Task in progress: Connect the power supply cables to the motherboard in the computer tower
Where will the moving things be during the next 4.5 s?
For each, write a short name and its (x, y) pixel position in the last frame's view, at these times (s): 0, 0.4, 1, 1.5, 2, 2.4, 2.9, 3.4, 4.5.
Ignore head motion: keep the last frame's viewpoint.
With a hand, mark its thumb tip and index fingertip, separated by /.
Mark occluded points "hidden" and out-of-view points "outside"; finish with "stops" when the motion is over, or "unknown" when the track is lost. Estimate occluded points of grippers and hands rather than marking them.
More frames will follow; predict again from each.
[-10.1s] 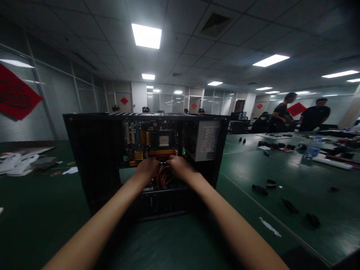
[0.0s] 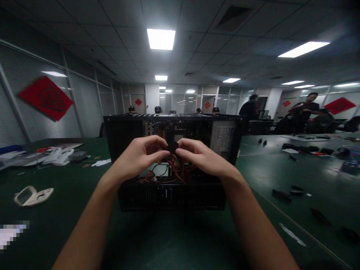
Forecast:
black power connector with multicolored wires: (173, 148) (175, 144) (172, 144) (171, 145) (171, 146) (170, 146) (168, 147) (169, 146) (165, 153)
left hand: (171, 157)/(169, 149) (174, 160)/(174, 135) (174, 159)/(175, 134) (173, 159)/(174, 135) (173, 159)/(174, 137) (171, 159)/(173, 136) (170, 159)/(172, 136) (171, 159)/(172, 136) (166, 163)/(170, 150)
right hand: (174, 152)/(174, 155) (179, 146)/(179, 152) (172, 153)/(164, 142) (173, 154)/(162, 139) (173, 154)/(160, 140) (172, 154)/(160, 140) (171, 156)/(159, 141) (171, 156)/(159, 140) (170, 163)/(160, 160)

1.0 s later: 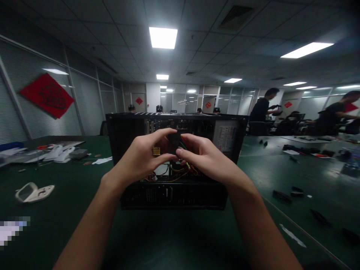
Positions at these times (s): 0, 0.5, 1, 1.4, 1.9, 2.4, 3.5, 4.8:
black power connector with multicolored wires: (174, 143) (173, 144) (173, 145) (172, 145) (170, 146) (170, 145) (166, 152) (175, 160)
left hand: (176, 158)/(178, 133) (175, 158)/(176, 134) (175, 158)/(176, 136) (173, 158)/(175, 135) (172, 158)/(174, 135) (173, 158)/(174, 135) (168, 162)/(172, 149) (173, 166)/(171, 174)
right hand: (175, 152)/(167, 141) (176, 153)/(164, 138) (175, 153)/(162, 139) (175, 153)/(163, 139) (173, 154)/(161, 139) (173, 155)/(161, 139) (171, 162)/(162, 159) (181, 163)/(180, 163)

